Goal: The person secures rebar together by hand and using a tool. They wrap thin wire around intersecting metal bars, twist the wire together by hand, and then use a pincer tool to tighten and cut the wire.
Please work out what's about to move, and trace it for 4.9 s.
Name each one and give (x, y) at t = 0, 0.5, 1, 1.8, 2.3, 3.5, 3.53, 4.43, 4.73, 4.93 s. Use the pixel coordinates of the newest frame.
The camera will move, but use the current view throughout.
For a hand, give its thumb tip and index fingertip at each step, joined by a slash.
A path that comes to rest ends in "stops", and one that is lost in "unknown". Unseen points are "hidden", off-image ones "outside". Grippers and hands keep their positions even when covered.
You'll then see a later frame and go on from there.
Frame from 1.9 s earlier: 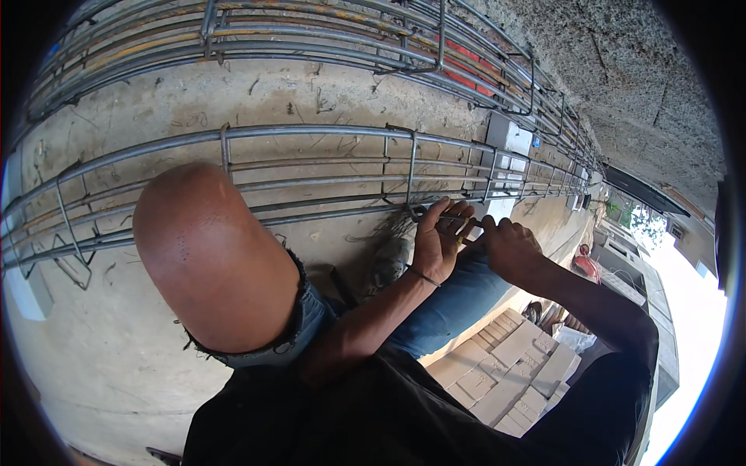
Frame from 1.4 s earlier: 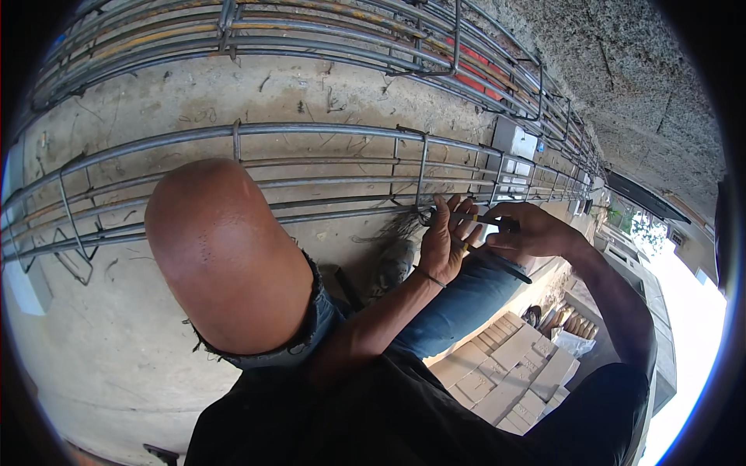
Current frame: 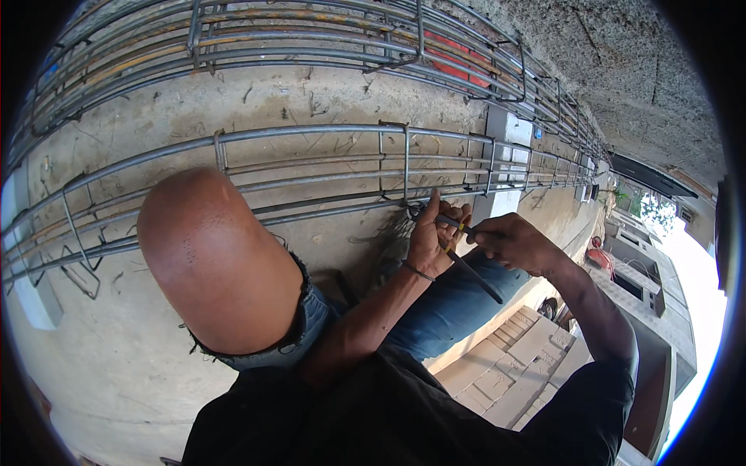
black-handled steel pincers: (457, 239) (447, 248) (466, 210) (469, 209) (465, 235) (443, 225) (436, 223) (397, 230) (404, 224) (380, 230)
left hand: (431, 189)/(444, 205) (439, 202)/(431, 219) (434, 174)/(440, 195) (447, 180)/(458, 185) (453, 201)/(465, 197) (441, 226)/(436, 217) (434, 227)/(429, 216) (351, 199)/(357, 183) stops
right hand: (480, 239)/(477, 249) (446, 279)/(441, 295) (493, 216)/(495, 198) (502, 216)/(503, 192) (487, 271)/(482, 247) (454, 265)/(456, 262) (447, 261)/(447, 257) (404, 260)/(396, 235) (403, 256)/(392, 237) (396, 259)/(385, 241)

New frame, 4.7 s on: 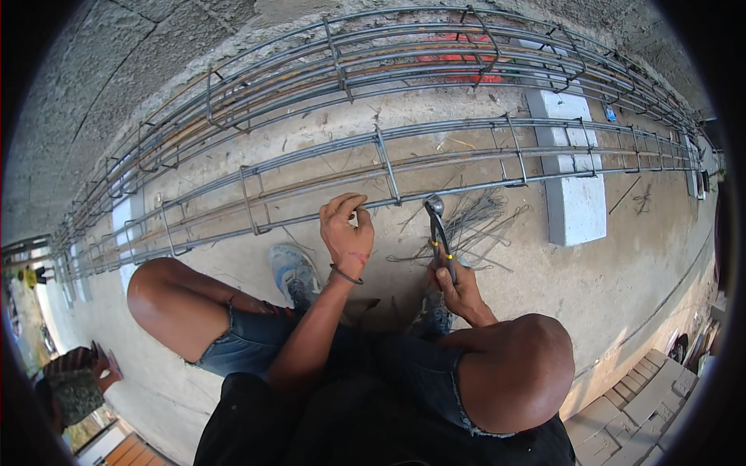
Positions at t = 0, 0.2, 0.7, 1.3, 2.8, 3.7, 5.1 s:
black-handled steel pincers: (441, 240) (416, 249) (426, 244) (403, 251) hidden (540, 262) (540, 262)
thin piece of tie wire: hidden hidden hidden hidden (572, 225) (424, 202) (389, 173)
left hand: (358, 211)/(365, 200) (356, 211)/(362, 201) (357, 211)/(363, 200) (354, 209)/(359, 198) (466, 216)/(460, 198) (414, 195)/(418, 202) (375, 153)/(367, 160)
right hand: (431, 271)/(428, 255) (425, 276)/(423, 260) (425, 275)/(426, 249) (411, 279)/(427, 239) (557, 231)/(550, 229) (448, 221)/(436, 204) (406, 187)/(408, 187)

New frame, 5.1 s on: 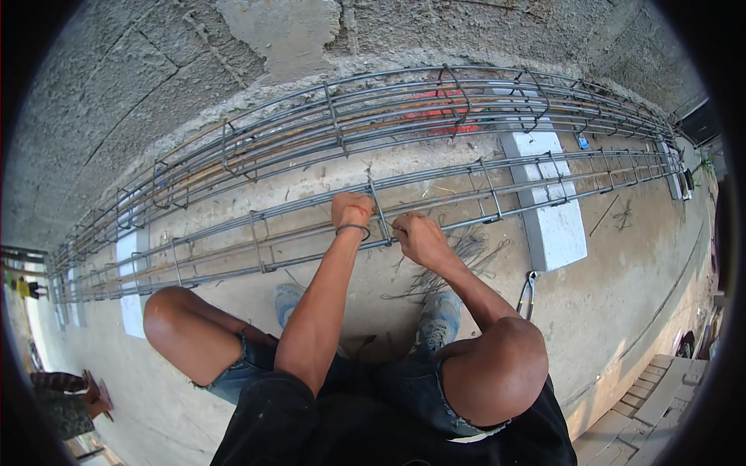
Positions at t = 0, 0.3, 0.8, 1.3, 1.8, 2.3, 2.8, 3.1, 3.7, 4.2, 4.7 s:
black-handled steel pincers: (528, 294) (528, 294) (528, 294) (528, 294) (528, 294) (528, 294) (528, 294) (528, 294) (525, 297) (526, 268) (426, 200)
thin piece of tie wire: (386, 218) (388, 211) (386, 209) (384, 206) (409, 225) (395, 218) (377, 213) (390, 207) (377, 207) (387, 210) (397, 212)
left hand: (373, 201)/(366, 208) (381, 214)/(378, 211) (391, 208)/(387, 199) (385, 197)/(383, 203) (414, 221)/(410, 223) (390, 231)/(389, 221) (369, 217)/(366, 208) (397, 218)/(394, 206) (385, 204)/(382, 210) (385, 213)/(389, 203) (392, 220)/(396, 205)
right hand: (401, 229)/(403, 229) (401, 214)/(402, 213) (368, 197)/(366, 189) (390, 218)/(394, 209) (395, 210)/(404, 208) (418, 218)/(417, 210) (403, 220)/(411, 218) (408, 204)/(403, 193) (507, 322)/(527, 313) (526, 306)/(525, 293) (464, 199)/(457, 187)

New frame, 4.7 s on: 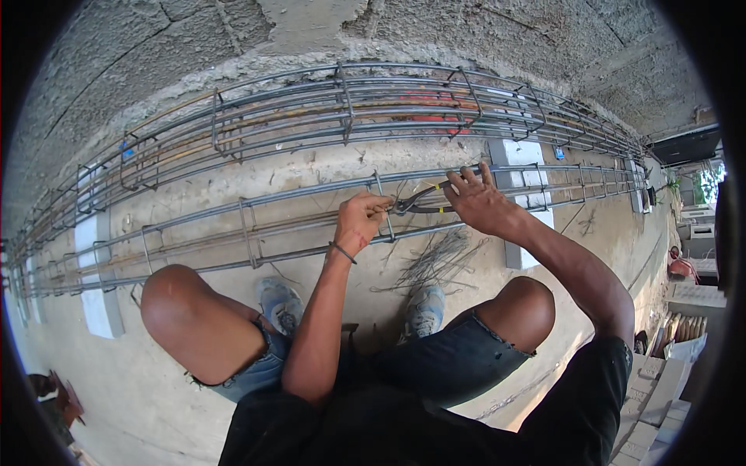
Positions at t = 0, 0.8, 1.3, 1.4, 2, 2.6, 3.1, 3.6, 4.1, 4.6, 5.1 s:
black-handled steel pincers: (431, 200) (433, 196) (431, 200) (430, 201) (427, 195) (442, 217) (442, 204) (447, 213) stops
left hand: (386, 214)/(392, 199) (393, 213)/(401, 196) (394, 213)/(401, 197) (393, 213)/(401, 199) (387, 181)/(410, 175) (424, 193)/(427, 207) (429, 184)/(429, 205) (419, 183)/(426, 193) (427, 192)/(426, 213) (430, 192)/(435, 201) (428, 193)/(435, 214)
right hand: (463, 202)/(455, 189) (469, 195)/(461, 184) (462, 197)/(458, 185) (461, 196)/(457, 185) (445, 186)/(436, 173) (471, 236)/(481, 244) (475, 206)/(465, 176) (491, 223)/(491, 216) (477, 241)/(492, 214) (487, 225)/(489, 220) (476, 231)/(486, 204)

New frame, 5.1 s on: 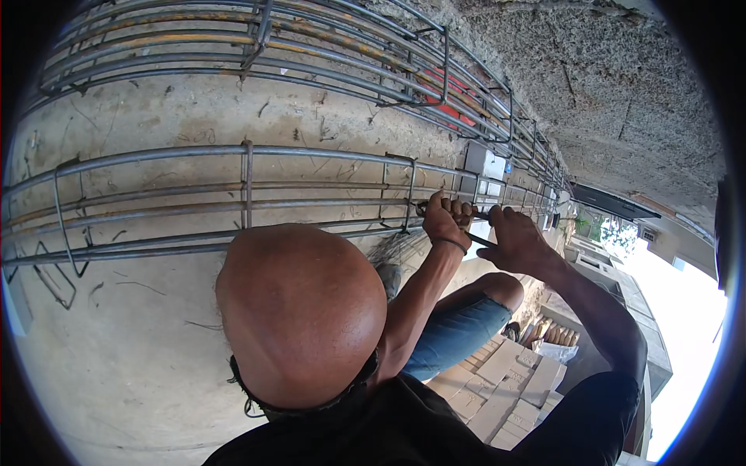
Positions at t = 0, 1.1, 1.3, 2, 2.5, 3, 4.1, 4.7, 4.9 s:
black-handled steel pincers: (466, 223) (463, 241) (461, 239) (469, 216) (467, 239) (467, 195) (468, 218) (457, 232) (490, 246)
left hand: (438, 185)/(444, 209) (439, 188)/(446, 206) (441, 191)/(445, 208) (446, 183)/(447, 204) (454, 202)/(447, 222) (439, 169)/(452, 178) (439, 195)/(439, 192) (443, 198)/(444, 199) (485, 205)/(486, 215)
right hand: (487, 245)/(497, 222) (481, 235)/(466, 255) (471, 252)/(466, 268) (495, 231)/(494, 209) (471, 266)/(475, 282) (504, 191)/(501, 181) (498, 230)/(496, 210) (477, 265)/(480, 247) (493, 260)/(493, 257)

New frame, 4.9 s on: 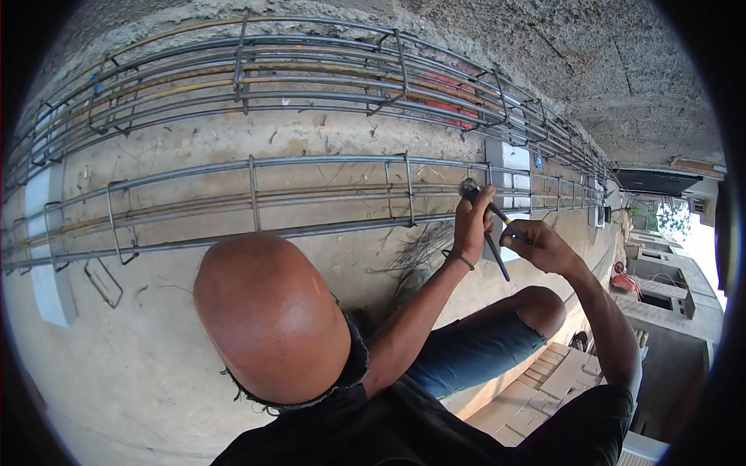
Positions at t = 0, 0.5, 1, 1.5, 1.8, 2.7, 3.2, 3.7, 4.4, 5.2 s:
black-handled steel pincers: (492, 224) (516, 254) (463, 289) stops
thin piece of tie wire: hidden (492, 219) (469, 212) (464, 131) (423, 81) (281, 213) (295, 175) (259, 179) (264, 160) (256, 159)
left hand: (482, 185)/(489, 197) (483, 216)/(488, 215) (472, 195)/(471, 189) (482, 122)/(467, 113) (422, 60)/(444, 50) (231, 199)/(229, 192) (234, 170)/(234, 163) (240, 152)/(240, 151) (254, 160)/(244, 147) (257, 138)/(251, 141)
right hand: (504, 241)/(507, 240) (531, 277)/(523, 277) (483, 222)/(470, 210) (464, 136)/(461, 158) (421, 75)/(415, 104) (291, 214)/(292, 222) (314, 175)/(313, 186) (271, 173)/(270, 175) (274, 160)/(272, 161) (271, 159)/(280, 163)

